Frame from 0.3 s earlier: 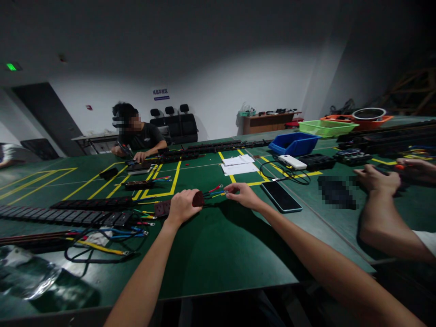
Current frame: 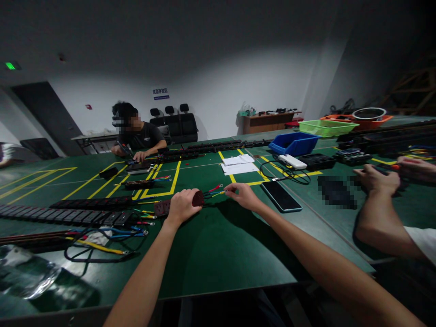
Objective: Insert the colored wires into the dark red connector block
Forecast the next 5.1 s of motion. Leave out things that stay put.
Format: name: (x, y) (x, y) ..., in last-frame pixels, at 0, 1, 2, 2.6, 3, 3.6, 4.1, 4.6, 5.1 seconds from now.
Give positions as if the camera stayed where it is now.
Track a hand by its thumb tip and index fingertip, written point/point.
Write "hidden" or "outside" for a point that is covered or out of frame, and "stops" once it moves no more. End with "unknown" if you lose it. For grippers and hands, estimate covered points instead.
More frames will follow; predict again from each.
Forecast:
bunch of colored wires: (214, 192) (213, 190) (213, 189) (214, 191) (215, 193) (216, 194) (216, 195) (216, 195) (217, 200)
left hand: (200, 205)/(198, 191) (200, 203)/(197, 191) (200, 202)/(197, 190) (200, 203)/(198, 191) (201, 205)/(200, 192) (201, 207)/(200, 193) (201, 207)/(201, 192) (201, 207)/(202, 193) (203, 210)/(204, 198)

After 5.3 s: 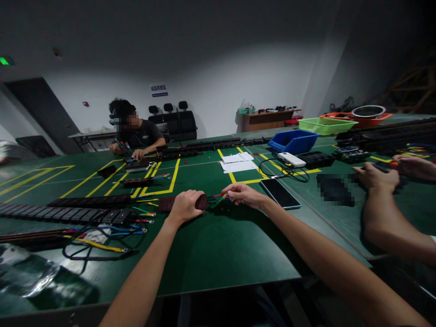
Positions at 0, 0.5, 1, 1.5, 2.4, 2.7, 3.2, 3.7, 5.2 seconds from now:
right hand: (227, 194)/(222, 193) (226, 193)/(222, 192) (225, 187)/(220, 184) (226, 191)/(222, 188) stops

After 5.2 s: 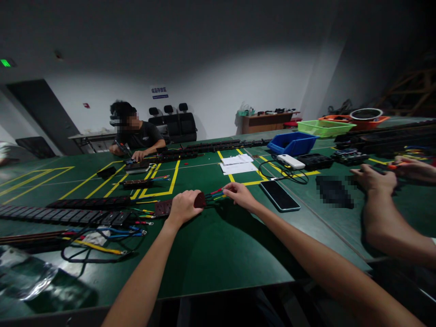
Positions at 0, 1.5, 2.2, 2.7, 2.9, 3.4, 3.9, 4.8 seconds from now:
right hand: (223, 190)/(223, 190) (223, 187)/(228, 195) (227, 182)/(224, 189) (225, 186)/(223, 188) (225, 187)/(223, 188) (225, 187)/(223, 188) (225, 186)/(219, 187) (221, 193)/(220, 190)

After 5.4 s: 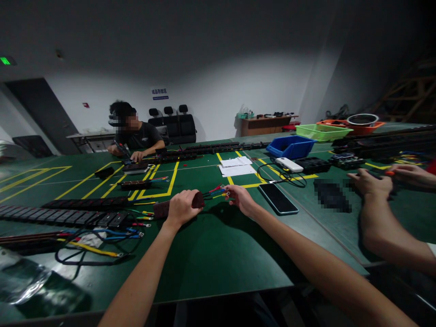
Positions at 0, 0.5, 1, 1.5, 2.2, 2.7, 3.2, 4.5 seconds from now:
left hand: (199, 206)/(198, 193) (199, 207)/(198, 193) (199, 206)/(198, 193) (207, 209)/(200, 194) (207, 210)/(200, 199) (207, 210)/(200, 199) (207, 210)/(200, 199) (206, 205)/(198, 196)
right hand: (226, 187)/(224, 189) (226, 188)/(225, 191) (226, 187)/(225, 191) (224, 191)/(225, 196) (221, 200)/(227, 202) (225, 197)/(228, 199) (226, 199)/(228, 201) (221, 192)/(228, 198)

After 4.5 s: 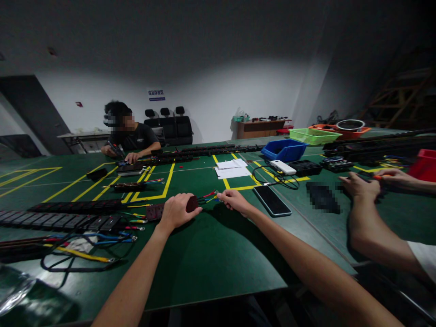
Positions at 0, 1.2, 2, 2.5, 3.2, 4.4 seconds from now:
right hand: (216, 194)/(223, 201) (217, 197)/(221, 198) (216, 196)/(219, 197) (218, 196)/(218, 193) (219, 199)/(218, 198) (220, 199)/(218, 198)

